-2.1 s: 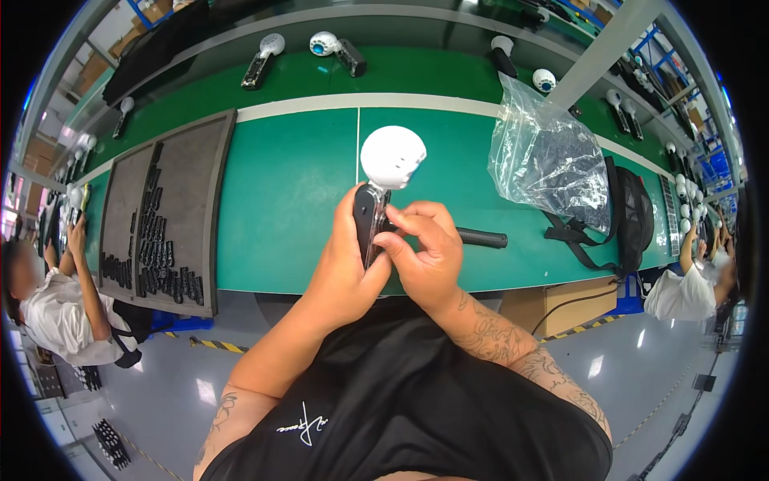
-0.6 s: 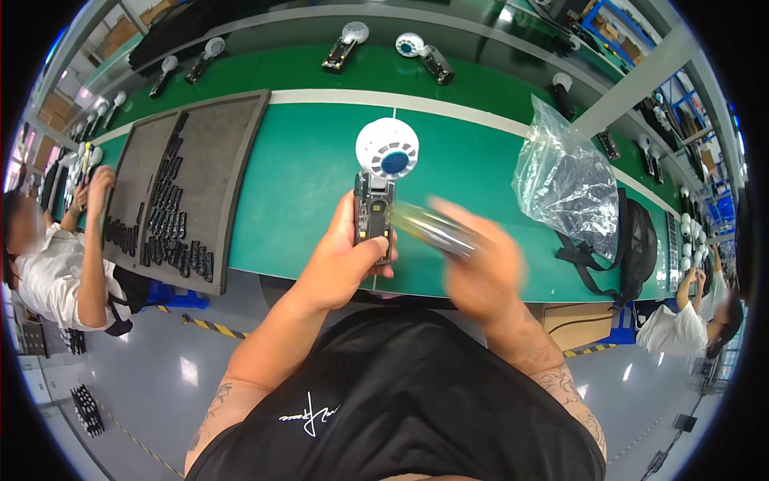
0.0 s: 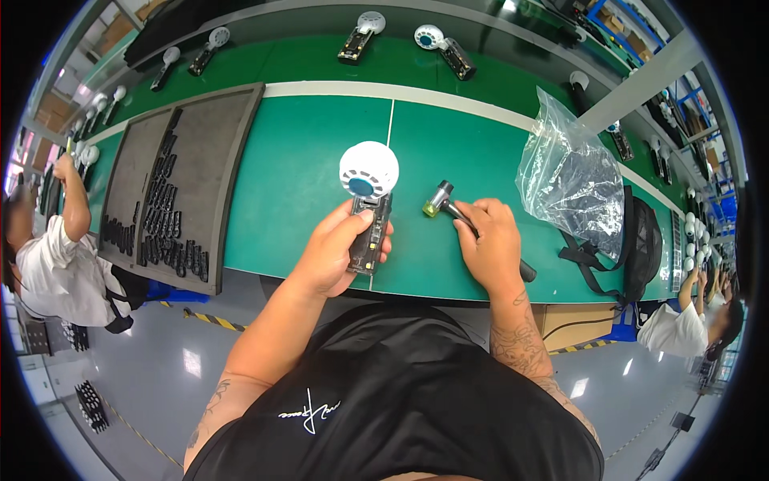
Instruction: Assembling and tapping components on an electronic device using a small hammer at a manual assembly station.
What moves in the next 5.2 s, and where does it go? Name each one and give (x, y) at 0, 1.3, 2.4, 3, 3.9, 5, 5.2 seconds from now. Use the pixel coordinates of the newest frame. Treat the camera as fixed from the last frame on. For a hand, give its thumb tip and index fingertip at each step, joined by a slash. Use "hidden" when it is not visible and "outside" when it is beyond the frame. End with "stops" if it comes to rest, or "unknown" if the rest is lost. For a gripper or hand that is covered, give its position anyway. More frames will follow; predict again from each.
handheld fan with white head and blue center: (369, 204) (448, 280) (536, 21) stops
left hand: (366, 215)/(381, 210) (362, 232)/(372, 205) (399, 106)/(410, 118) (309, 136)/(308, 123) (400, 143)/(409, 128) (410, 183)/(439, 132) (414, 195)/(452, 145)
right hand: (464, 224)/(462, 204) (459, 221)/(461, 203) (456, 225)/(457, 204) (461, 227)/(461, 209) (458, 203)/(460, 197) (446, 195)/(444, 157) (444, 199)/(445, 156)

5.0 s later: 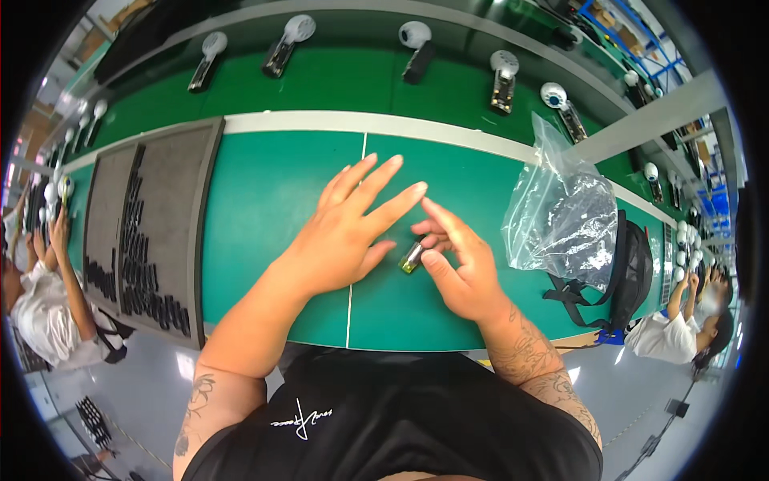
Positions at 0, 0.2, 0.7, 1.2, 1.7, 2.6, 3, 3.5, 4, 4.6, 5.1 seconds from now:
left hand: (383, 240)/(414, 188) (388, 250)/(428, 201) (427, 326)/(478, 282) (401, 292)/(448, 276) (426, 296)/(447, 251) (423, 259)/(438, 235) (425, 280)/(448, 252) (402, 257)/(435, 247) (416, 247)/(440, 217) (422, 294)/(450, 226) (413, 310)/(459, 243)
right hand: (422, 257)/(420, 213) (419, 259)/(421, 210) (402, 295)/(382, 255) (407, 287)/(400, 249) (382, 339)/(355, 306) (389, 310)/(372, 261) (481, 304)/(400, 269) (443, 314)/(383, 246) (453, 272)/(396, 213) (389, 278)/(384, 232) (384, 285)/(373, 247)

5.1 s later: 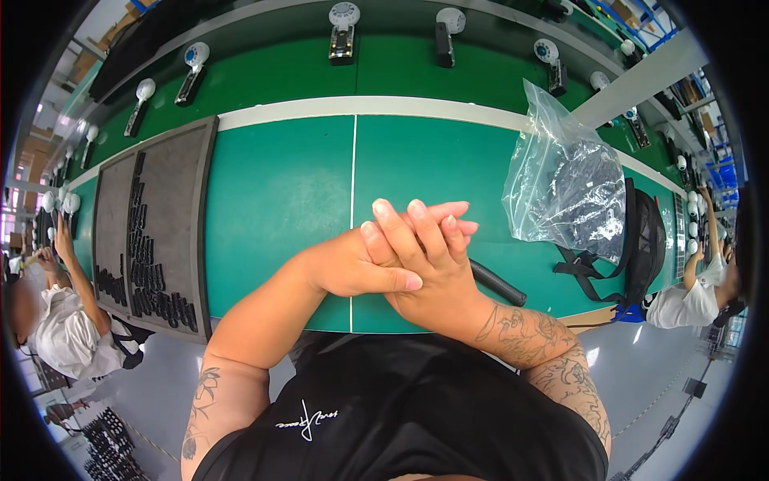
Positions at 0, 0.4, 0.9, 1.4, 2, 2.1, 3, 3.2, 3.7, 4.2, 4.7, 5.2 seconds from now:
handheld fan with white head and pale center: (139, 106) (139, 106) (139, 106) (139, 106) (139, 106) (139, 106) (139, 106) (139, 106) (139, 106) (139, 106) (179, 53) (197, 27)
small black plastic insert: hidden hidden hidden hidden hidden hidden (110, 183) (120, 175) (137, 162) (154, 116) (205, 56) (237, 95)
left hand: (413, 285)/(457, 212) (406, 285)/(455, 229) (410, 285)/(455, 233) (290, 146)/(337, 174) (332, 176)/(380, 206) (401, 223)/(424, 218) (342, 167)/(328, 178) (172, 148)/(168, 156) (142, 173)/(140, 174) (149, 126)/(148, 127) (217, 65)/(210, 67) (252, 81)/(241, 72)
right hand: (383, 263)/(367, 222) (387, 261)/(365, 223) (390, 264)/(369, 224) (422, 241)/(419, 233) (421, 224)/(415, 220) (430, 217)/(421, 209) (439, 234)/(430, 227) (435, 235)/(427, 240) (419, 239)/(415, 241) (411, 247)/(406, 244) (418, 249)/(411, 246) (418, 243)/(411, 240)

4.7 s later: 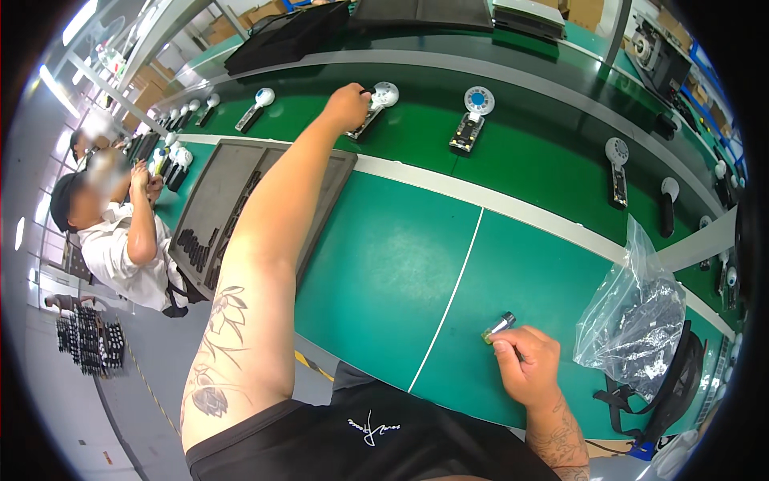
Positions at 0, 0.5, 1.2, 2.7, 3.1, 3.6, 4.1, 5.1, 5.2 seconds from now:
small mallet with yellow tip and black grip: (521, 356) (521, 356) (521, 356) (521, 356) (521, 356) (521, 356) (521, 356) (579, 437) (570, 471)
handheld fan with white head and pale center: (374, 108) (419, 113) (496, 345) (498, 349) (504, 346) (486, 334) (490, 338) (454, 328) (455, 327)
small black plastic insert: (364, 94) (396, 155) (486, 371) (494, 434) (494, 421) (497, 413) (484, 385) (445, 368) (446, 367)
left hand: (369, 103)/(361, 101) (401, 135)/(393, 123) (482, 321)/(496, 308) (473, 387)/(490, 312) (479, 388)/(494, 318) (464, 378)/(485, 299) (457, 364)/(478, 292) (445, 349)/(462, 281) (446, 350)/(463, 282)
right hand: (499, 346)/(494, 341) (501, 341)/(496, 336) (514, 319)/(501, 304) (500, 395)/(512, 360) (494, 393)/(511, 363) (501, 380)/(520, 344) (479, 354)/(492, 331) (544, 407)/(571, 386) (541, 426)/(570, 409)

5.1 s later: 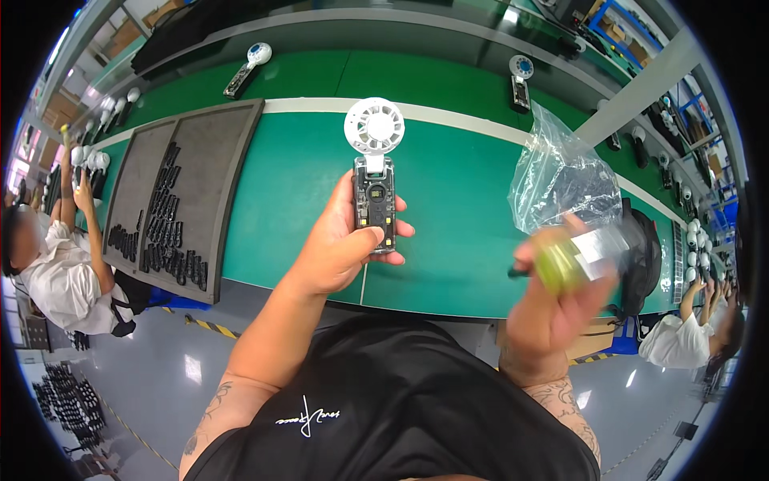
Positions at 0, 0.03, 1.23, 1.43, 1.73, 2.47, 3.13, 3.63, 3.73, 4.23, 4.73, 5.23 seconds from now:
small mallet with yellow tip and black grip: (555, 262) (567, 295) (450, 236) (546, 278) (548, 252) (496, 203) (478, 226) stops
handheld fan with white head and pale center: (375, 174) (375, 173) (377, 174) (375, 173) (377, 167) (365, 187) (373, 163) (374, 160) (374, 156) (328, 94) (341, 40) (349, 49)
small black plastic insert: (377, 208) (378, 207) (385, 208) (385, 210) (383, 207) (373, 231) (366, 219) (361, 211) (359, 204) hidden hidden hidden
left hand: (379, 237)/(378, 171) (380, 237)/(379, 171) (371, 253)/(378, 166) (372, 252)/(378, 166) (370, 249)/(378, 169) (374, 213)/(389, 189) (367, 209)/(382, 181) (366, 205)/(373, 172) (365, 201)/(371, 168) (309, 130)/(306, 115) (316, 70)/(315, 59) (318, 71)/(309, 57)
right hand: (502, 249)/(519, 215) (508, 264)/(528, 229) (452, 249)/(438, 216) (445, 247)/(421, 223) (479, 260)/(480, 232) (493, 207)/(488, 185) (525, 409)/(562, 414) (561, 421)/(583, 416) (568, 409)/(588, 396) (464, 226)/(474, 217) (444, 226)/(441, 212) (436, 230)/(434, 217)

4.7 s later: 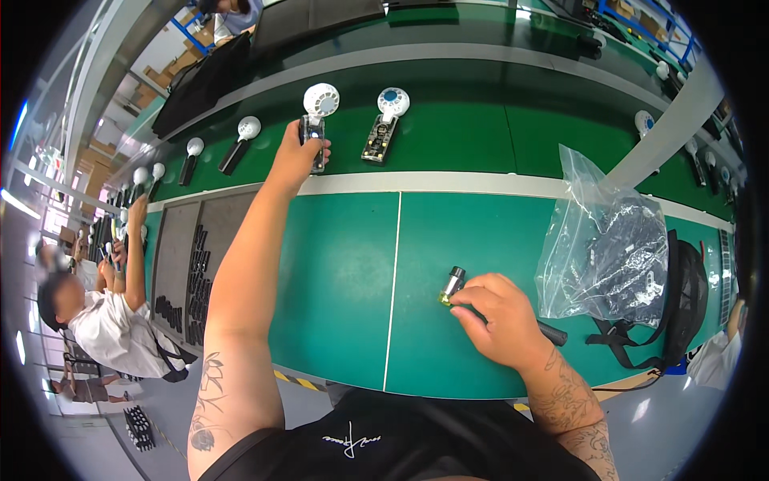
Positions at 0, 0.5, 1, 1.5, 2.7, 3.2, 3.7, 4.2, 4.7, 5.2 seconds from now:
small mallet with yellow tip and black grip: (495, 313) (495, 313) (495, 313) (495, 313) (495, 313) (495, 313) (495, 313) (502, 307) (452, 344) (494, 398)
handheld fan with white head and pale center: (316, 126) (336, 123) (329, 139) stops
handheld fan with white head and blue center: (386, 123) (386, 123) (413, 120) (183, 222) (374, 454) (310, 306) (389, 318) (368, 304) (372, 305) (356, 327)
small black plastic insert: hidden hidden hidden hidden hidden (433, 350) (412, 328) (388, 311) (398, 309) (391, 323)
left hand: (316, 142)/(314, 126) (322, 136)/(310, 121) (430, 125)/(424, 122) (199, 241)/(189, 233) (381, 394)/(394, 393) (333, 336)/(338, 276) (416, 346)/(394, 280) (392, 339)/(390, 273) (399, 340)/(394, 272) (405, 346)/(394, 285)
right hand: (460, 314)/(456, 302) (453, 319)/(449, 307) (457, 320)/(450, 310) (452, 322)/(445, 314) (403, 376)/(380, 351) (441, 354)/(437, 309) (418, 340)/(419, 313) (491, 305)/(491, 284) (463, 346)/(444, 329) (460, 369)/(450, 355)

